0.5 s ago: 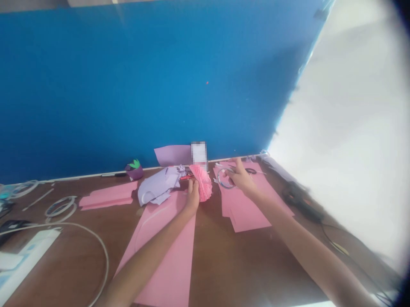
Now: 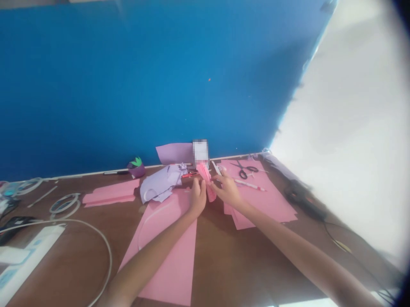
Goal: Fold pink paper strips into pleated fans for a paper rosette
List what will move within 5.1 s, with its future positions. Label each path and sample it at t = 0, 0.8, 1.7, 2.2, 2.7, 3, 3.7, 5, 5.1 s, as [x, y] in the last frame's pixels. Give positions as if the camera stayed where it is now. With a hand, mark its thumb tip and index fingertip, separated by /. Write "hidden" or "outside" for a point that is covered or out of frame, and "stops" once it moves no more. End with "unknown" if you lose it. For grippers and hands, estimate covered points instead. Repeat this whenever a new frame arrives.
pink pleated paper fan: [206, 179] [207, 175] [208, 187] [212, 192] [213, 193] [213, 191] [212, 187] [213, 190] [213, 191]
thin roll of tape: [217, 171] [218, 171] [220, 180] [222, 178] [224, 174] [227, 171] [223, 181] stops
left hand: [204, 182]/[204, 182] [210, 183]/[209, 183] [215, 194]/[211, 187] [210, 184]/[211, 176] [208, 177]/[210, 177] stops
right hand: [211, 182]/[210, 182] [215, 181]/[213, 181] [224, 190]/[222, 191] [219, 183]/[217, 187] [222, 175]/[218, 177] [228, 168]/[225, 162] [224, 175]/[218, 175] stops

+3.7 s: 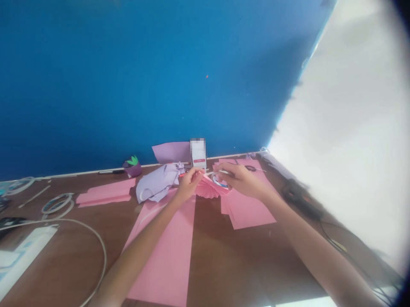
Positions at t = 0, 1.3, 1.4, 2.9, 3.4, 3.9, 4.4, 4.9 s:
pink pleated paper fan: [209, 187] [210, 190] [210, 190] [209, 191] [207, 180] [210, 197] stops
thin roll of tape: [220, 180] [219, 181] [219, 182] [230, 178] [235, 181] [239, 191] [243, 201] [242, 203]
left hand: [203, 174]/[205, 173] [203, 174]/[207, 175] [203, 175]/[206, 175] [199, 173]/[201, 176] [195, 177]/[198, 177] [198, 199]/[202, 198] [197, 209]/[199, 214] [192, 217]/[192, 223]
right hand: [221, 174]/[215, 174] [219, 173]/[213, 175] [219, 173]/[213, 175] [227, 177]/[224, 180] [229, 177]/[231, 184] [233, 190]/[234, 195] [233, 205]/[237, 208] [233, 209]/[234, 212]

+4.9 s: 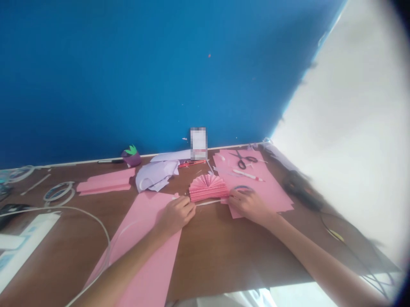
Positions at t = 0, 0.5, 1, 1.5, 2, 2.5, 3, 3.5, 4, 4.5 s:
left hand: [191, 207]/[191, 212] [190, 204]/[191, 209] [192, 205]/[191, 207] [191, 203]/[192, 205] [189, 202]/[189, 204] stops
right hand: [233, 199]/[233, 202] [228, 198]/[232, 200] [224, 200]/[225, 201] [207, 195]/[208, 197] [200, 195]/[200, 199] stops

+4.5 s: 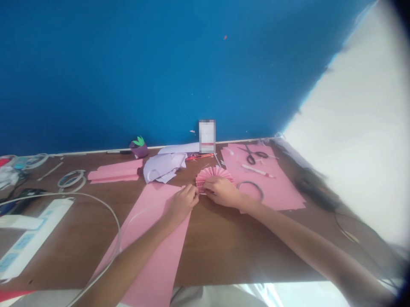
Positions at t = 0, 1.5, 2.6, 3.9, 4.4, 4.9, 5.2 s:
pink pleated paper fan: [213, 179] [213, 179] [217, 180] hidden [217, 174] [219, 172] [219, 172]
thin roll of tape: [250, 192] [250, 192] [249, 190] [244, 180] [240, 167] stops
left hand: [195, 194]/[195, 198] [197, 194]/[196, 196] [212, 193]/[213, 193] unknown
right hand: [209, 191]/[207, 193] [208, 192]/[207, 193] [238, 195]/[240, 197] [238, 180]/[234, 183] [234, 167]/[231, 171] [233, 162]/[230, 166] [232, 161]/[230, 165]

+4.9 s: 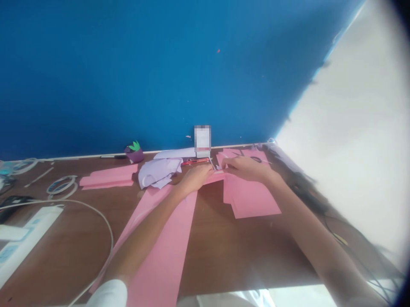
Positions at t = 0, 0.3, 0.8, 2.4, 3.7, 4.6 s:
pink pleated paper fan: [215, 177] [215, 177] [217, 177] [191, 170] [211, 172] [215, 165]
left hand: [214, 171]/[211, 176] [216, 171]/[212, 175] [214, 171]/[215, 173] [195, 148]/[196, 154] [204, 149]/[201, 155] [205, 146]/[204, 151]
right hand: [228, 168]/[225, 171] [227, 167]/[225, 170] [225, 169]/[222, 170] [272, 159]/[267, 158] [225, 175]/[222, 175] [213, 174]/[208, 156]

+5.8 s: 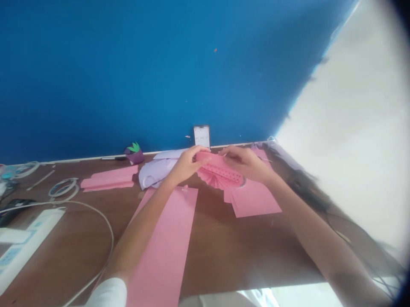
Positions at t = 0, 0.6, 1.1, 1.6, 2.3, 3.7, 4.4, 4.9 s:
pink pleated paper fan: [218, 171] [217, 168] [218, 161] [211, 177] [213, 183] [209, 184] stops
left hand: [208, 157]/[212, 153] [204, 156]/[207, 158] [202, 152]/[202, 148] [210, 157]/[213, 152] [212, 158]/[214, 158] stops
right hand: [228, 159]/[220, 160] [239, 154]/[233, 161] [239, 152]/[229, 152] [216, 165]/[214, 165] [218, 163]/[213, 161] [220, 162]/[209, 155] [219, 163]/[215, 145] [219, 164]/[216, 145]

